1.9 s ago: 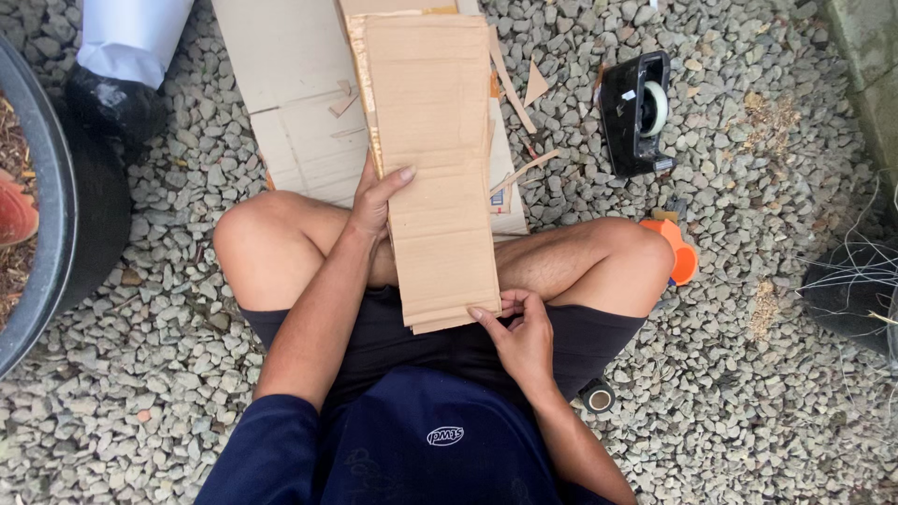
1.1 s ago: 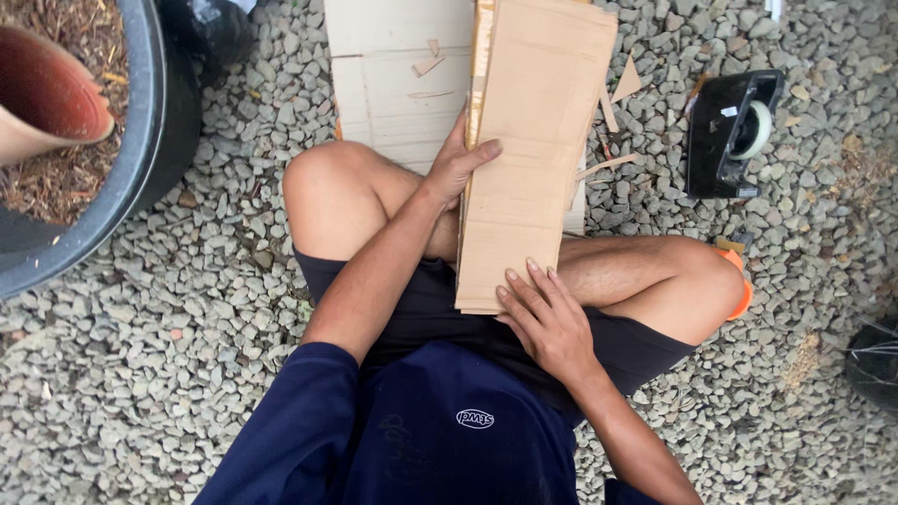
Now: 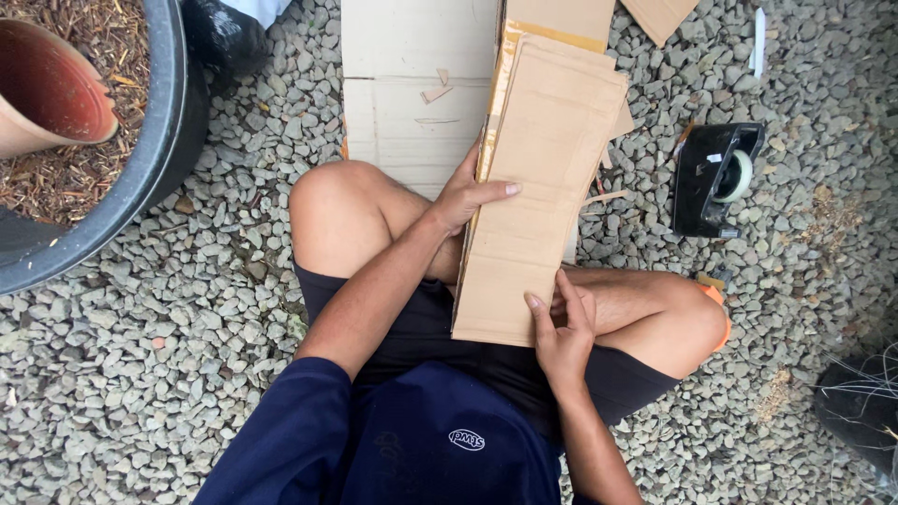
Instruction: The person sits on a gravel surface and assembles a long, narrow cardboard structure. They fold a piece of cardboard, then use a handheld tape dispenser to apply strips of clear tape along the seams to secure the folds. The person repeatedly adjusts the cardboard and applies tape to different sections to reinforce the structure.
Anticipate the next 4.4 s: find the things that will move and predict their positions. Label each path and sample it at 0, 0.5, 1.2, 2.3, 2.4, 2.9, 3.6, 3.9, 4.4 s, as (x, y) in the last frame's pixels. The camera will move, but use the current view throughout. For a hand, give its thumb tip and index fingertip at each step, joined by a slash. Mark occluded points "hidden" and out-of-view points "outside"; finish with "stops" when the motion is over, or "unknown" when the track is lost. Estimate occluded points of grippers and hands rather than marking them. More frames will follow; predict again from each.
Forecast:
long narrow taped cardboard box: (540, 49) (557, 38) (566, 33) (629, 122) (627, 123) (586, 119) (516, 134) (528, 140) (573, 143)
narrow rectangular cardboard strip: (536, 194) (534, 204) (535, 204) (551, 278) (549, 280) (533, 285) (504, 286) (518, 289) (542, 285)
left hand: (515, 188)/(503, 133) (513, 193)/(511, 134) (515, 186)/(509, 129) (506, 229)/(511, 174) (505, 232)/(511, 177) (485, 203)/(505, 167) (454, 199)/(481, 193) (467, 194)/(485, 196) (496, 197)/(507, 194)
right hand: (530, 297)/(558, 270) (555, 200)/(579, 171) (556, 188)/(591, 153) (593, 243)/(604, 211) (593, 244)/(605, 211) (579, 285)/(624, 236) (541, 304)/(581, 273) (567, 290)/(620, 250) (593, 256)/(619, 223)

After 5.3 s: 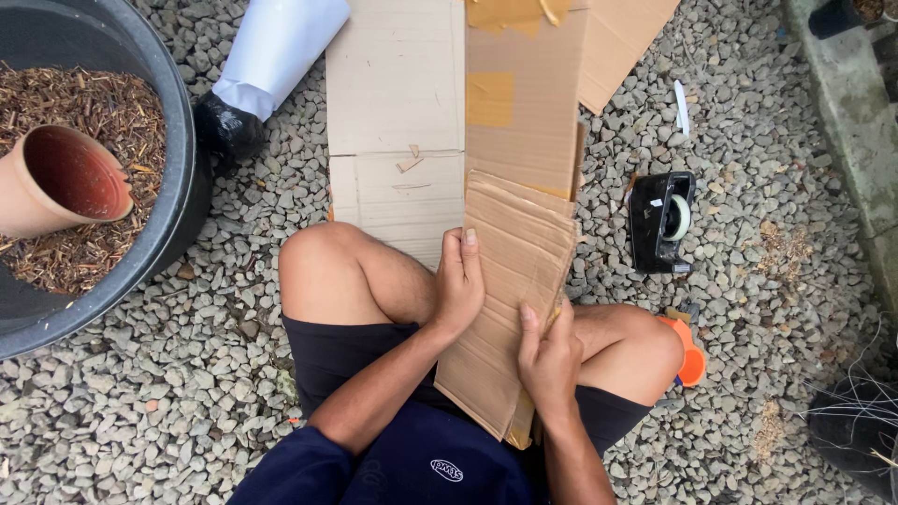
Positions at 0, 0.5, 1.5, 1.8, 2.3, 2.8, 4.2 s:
long narrow taped cardboard box: (522, 182) (536, 164) (513, 185) (483, 160) (433, 178) (292, 345) (452, 357)
narrow rectangular cardboard strip: (508, 302) (508, 305) (636, 297) (808, 424) (712, 421) stops
left hand: (470, 237)/(477, 240) (479, 275)/(488, 231) (477, 276)/(492, 237) (455, 240)/(487, 228) (420, 218)/(451, 186) (340, 383)/(349, 350) (533, 429)/(580, 347)
right hand: (530, 310)/(553, 286) (540, 293)/(538, 270) (674, 298)/(685, 306) (867, 418)/(878, 409) (610, 385)/(661, 342) (548, 383)/(578, 311) (578, 379)/(594, 334)

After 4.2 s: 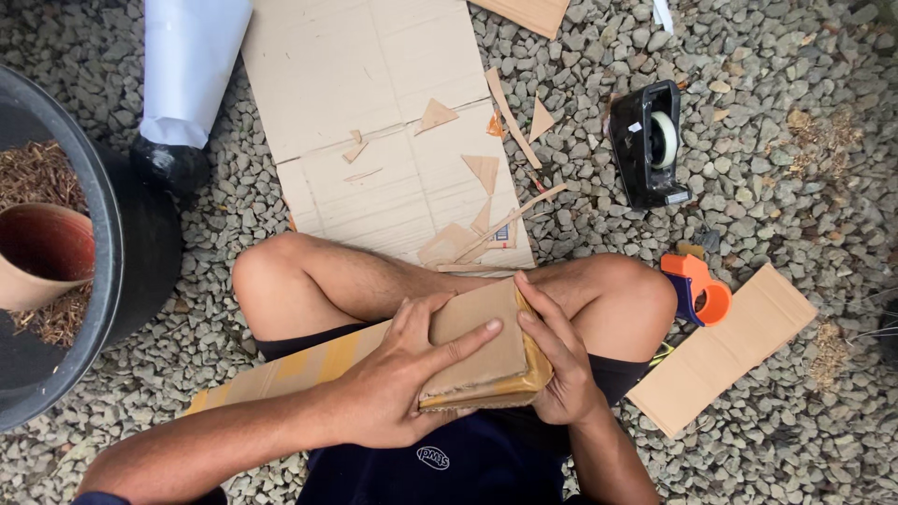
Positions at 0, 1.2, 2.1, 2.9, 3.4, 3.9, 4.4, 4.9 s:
long narrow taped cardboard box: (358, 365) (357, 366) (381, 396) (420, 450) (407, 451) (414, 453) (407, 452) (415, 452)
orange and blue handheld tape dispenser: (696, 290) (696, 290) (693, 285) (591, 459) (552, 465) (556, 450) (563, 470) (562, 476)
left hand: (465, 420)/(500, 328) (477, 355)/(505, 288) (515, 405)/(561, 349) (530, 377)/(559, 365) (530, 401)/(522, 404) (538, 355)/(537, 356) (550, 365)/(548, 362) (553, 369)/(549, 368)
right hand: (512, 358)/(519, 308) (618, 220)/(625, 196) (682, 300)/(702, 305) (567, 503)/(612, 474) (532, 500)/(584, 487) (535, 482)/(594, 469) (545, 502)/(596, 494) (546, 500)/(602, 493)

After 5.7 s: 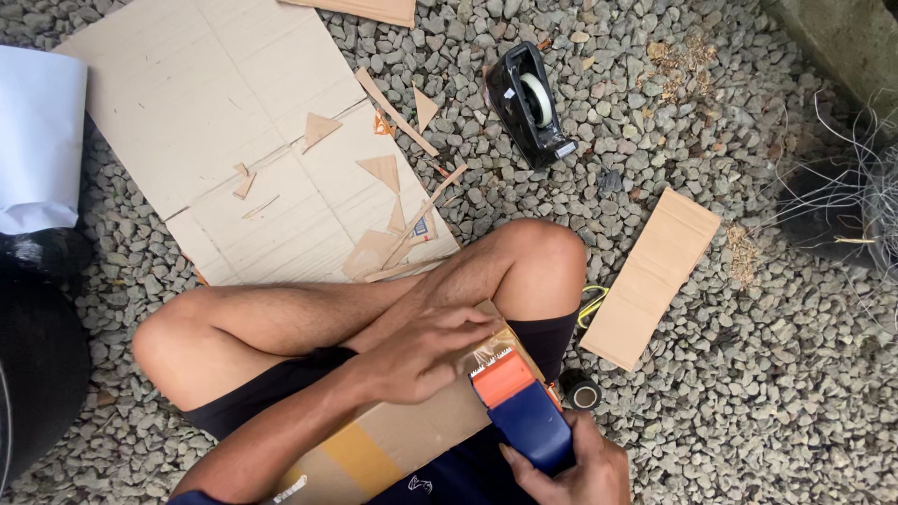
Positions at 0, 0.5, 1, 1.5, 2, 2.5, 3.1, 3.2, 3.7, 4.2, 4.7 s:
long narrow taped cardboard box: (365, 449) (312, 432) (277, 445) (305, 423) (273, 398) (284, 399) (307, 412) (317, 405) (311, 402) (314, 387) (303, 383)
orange and blue handheld tape dispenser: (522, 411) (523, 396) (491, 354) (440, 294) (426, 281) (518, 412) (502, 356) (493, 339) (488, 333) (496, 353) (492, 339)
left hand: (454, 373)/(496, 321) (485, 465)/(455, 335) (464, 413)/(443, 323) (438, 349)/(426, 263) (432, 356)/(416, 276) (443, 379)/(451, 283) (433, 331)/(449, 258) (432, 317)/(450, 250) (435, 305)/(472, 245) (439, 289)/(448, 242) (435, 287)/(443, 244)
right hand: (509, 447)/(551, 415) (505, 448)/(551, 396) (479, 401)/(524, 333) (402, 268)/(451, 245) (409, 295)/(459, 253) (514, 465)/(547, 362) (498, 396)/(530, 326) (489, 377)/(520, 308) (481, 373)/(517, 302) (485, 394)/(528, 319) (485, 378)/(520, 308)

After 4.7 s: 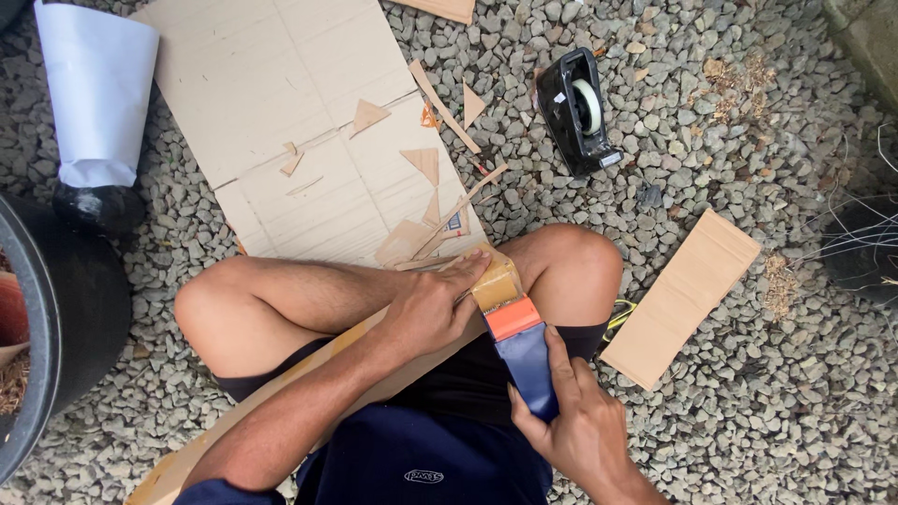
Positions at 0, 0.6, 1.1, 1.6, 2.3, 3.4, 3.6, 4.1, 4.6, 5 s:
long narrow taped cardboard box: (337, 379) (361, 384) (356, 387) (336, 392) (284, 408) (333, 348) (337, 347) (349, 341) (336, 326) (391, 377)
orange and blue handheld tape dispenser: (525, 355) (518, 340) (515, 344) (498, 307) (476, 285) (578, 319) (606, 381) (599, 393) (599, 358) (607, 339)
left hand: (471, 297)/(483, 256) (507, 290)/(511, 251) (508, 285)/(514, 274) (447, 285)/(447, 289) (487, 343)/(421, 240) (519, 330)/(490, 214) (522, 329)/(495, 214) (522, 332)/(494, 218) (510, 317)/(486, 203) (533, 298)/(535, 254)
right hand: (514, 393)/(556, 326) (507, 376)/(550, 316) (508, 381)/(544, 318) (493, 342)/(524, 280) (471, 318)/(501, 255) (568, 353)/(610, 280) (591, 418)/(643, 336) (581, 433)/(634, 356) (583, 388)/(635, 326) (590, 374)/(650, 302)

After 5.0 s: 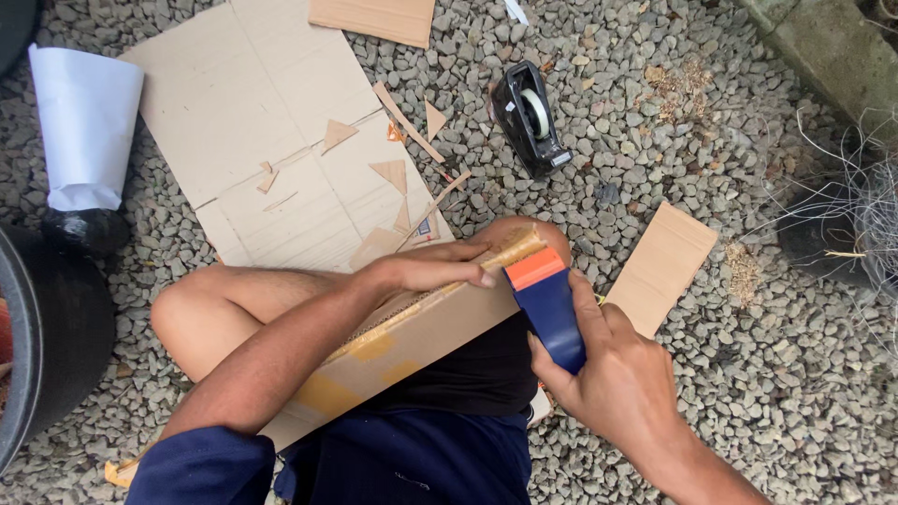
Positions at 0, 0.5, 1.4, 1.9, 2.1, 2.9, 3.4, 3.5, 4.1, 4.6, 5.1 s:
long narrow taped cardboard box: (358, 365) (326, 348) (312, 324) (309, 312) (312, 302) (267, 280) (231, 233) (234, 230) (281, 268) (335, 273) (356, 277)
orange and blue handheld tape dispenser: (549, 306) (546, 264) (560, 326) (555, 306) (561, 311) (514, 228) (470, 195) (467, 195) hidden hidden (405, 182)
left hand: (490, 281)/(497, 246) (504, 315)/(490, 208) (486, 299)/(465, 181) (524, 281)/(474, 170) (533, 264)/(466, 159) (474, 208)/(405, 97) (416, 174)/(301, 27) (422, 189)/(315, 27) (485, 237)/(411, 87) (534, 234)/(481, 112) (329, 324)/(316, 217)
right hand: (535, 341)/(584, 268) (543, 298)/(574, 226) (555, 364)/(588, 292) (546, 332)/(579, 268) (555, 347)/(591, 271) (514, 256)/(528, 199) (445, 197)/(458, 162) (435, 199)/(442, 180) (412, 242)/(426, 189) (497, 207)/(507, 164) (508, 207)/(489, 172)

